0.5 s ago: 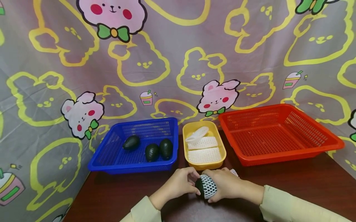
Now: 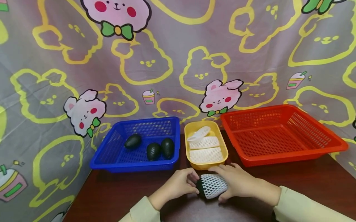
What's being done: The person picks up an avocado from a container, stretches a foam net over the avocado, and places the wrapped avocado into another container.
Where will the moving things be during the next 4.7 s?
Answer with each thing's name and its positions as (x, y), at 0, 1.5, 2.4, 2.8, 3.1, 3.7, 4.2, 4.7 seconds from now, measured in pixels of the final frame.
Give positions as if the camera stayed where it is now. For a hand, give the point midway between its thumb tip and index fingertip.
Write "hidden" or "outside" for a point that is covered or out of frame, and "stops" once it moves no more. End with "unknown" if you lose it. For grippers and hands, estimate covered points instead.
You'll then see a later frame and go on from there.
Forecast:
white foam net: (214, 186) (207, 184) (211, 182) (205, 183) (207, 184) (211, 185) (208, 185) (206, 185)
right hand: (213, 187) (203, 187) (207, 185) (202, 186) (205, 185) (214, 185) (210, 188) (206, 188)

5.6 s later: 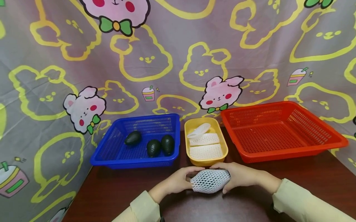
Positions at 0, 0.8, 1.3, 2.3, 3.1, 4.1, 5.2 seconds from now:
dark green avocado: (211, 181) (212, 180) (209, 179) (208, 178) (206, 176) (207, 177) (210, 179)
white foam net: (210, 181) (210, 180) (207, 179) (206, 178) (204, 176) (205, 177) (208, 179)
left hand: (202, 179) (199, 178) (197, 178) (190, 179) (186, 176) (192, 174) (198, 177)
right hand: (215, 182) (213, 181) (211, 179) (210, 180) (207, 176) (206, 179) (212, 181)

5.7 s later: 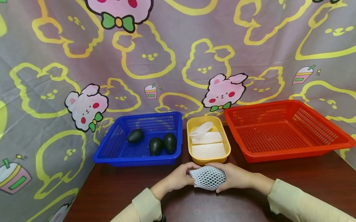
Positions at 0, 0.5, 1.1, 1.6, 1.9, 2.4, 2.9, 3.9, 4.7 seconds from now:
dark green avocado: (211, 178) (211, 178) (212, 177) (212, 177) (213, 177) (213, 174) (216, 169) (238, 145) (255, 132)
white foam net: (208, 178) (208, 178) (208, 177) (209, 177) (210, 177) (209, 174) (212, 169) (234, 145) (252, 132)
left hand: (199, 177) (199, 177) (191, 172) (186, 170) (182, 172) (174, 165) (165, 152) (155, 142) (155, 146)
right hand: (210, 180) (211, 180) (211, 179) (212, 177) (213, 178) (213, 173) (216, 167) (238, 143) (258, 132)

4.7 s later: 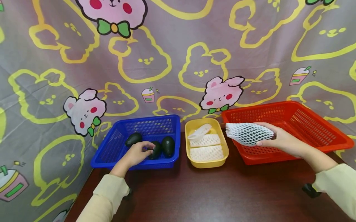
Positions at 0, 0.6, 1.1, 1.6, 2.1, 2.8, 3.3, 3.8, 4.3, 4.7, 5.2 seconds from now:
dark green avocado: (253, 134) (259, 131) (261, 134) (259, 143) (261, 146) (261, 147) (261, 147) (262, 148) (261, 148) (262, 149) (264, 149)
white foam net: (249, 134) (257, 131) (260, 134) (258, 143) (260, 146) (259, 147) (259, 148) (260, 149) (259, 149) (260, 150) (265, 150)
right hand: (255, 134) (264, 130) (268, 135) (264, 140) (264, 145) (263, 146) (263, 148) (265, 148) (265, 148) (266, 147) (267, 144)

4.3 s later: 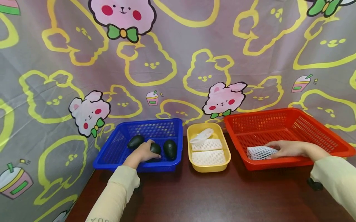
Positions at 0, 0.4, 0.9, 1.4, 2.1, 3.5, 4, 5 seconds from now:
dark green avocado: (155, 149) (154, 148) (154, 146) (156, 144) (166, 147) (191, 170) (197, 178) (203, 190)
left hand: (157, 150) (156, 149) (156, 146) (159, 143) (170, 146) (197, 171) (202, 179) (207, 191)
right hand: (267, 153) (268, 152) (269, 149) (267, 142) (251, 139) (221, 151) (216, 155) (213, 157)

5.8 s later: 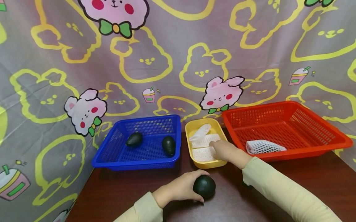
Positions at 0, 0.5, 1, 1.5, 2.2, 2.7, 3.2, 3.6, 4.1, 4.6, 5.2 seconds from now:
white foam net: (204, 154) (204, 155) (203, 155) (206, 152) (209, 146) (210, 144) (210, 147) (211, 152) (207, 162) (203, 172) (201, 171)
left hand: (207, 188) (207, 189) (207, 189) (207, 189) (206, 189) (206, 192) (201, 177) (200, 169) (200, 162) (201, 164) (197, 170)
right hand: (212, 152) (213, 153) (213, 152) (213, 149) (216, 144) (218, 143) (219, 145) (219, 149) (214, 158) (207, 166) (215, 162)

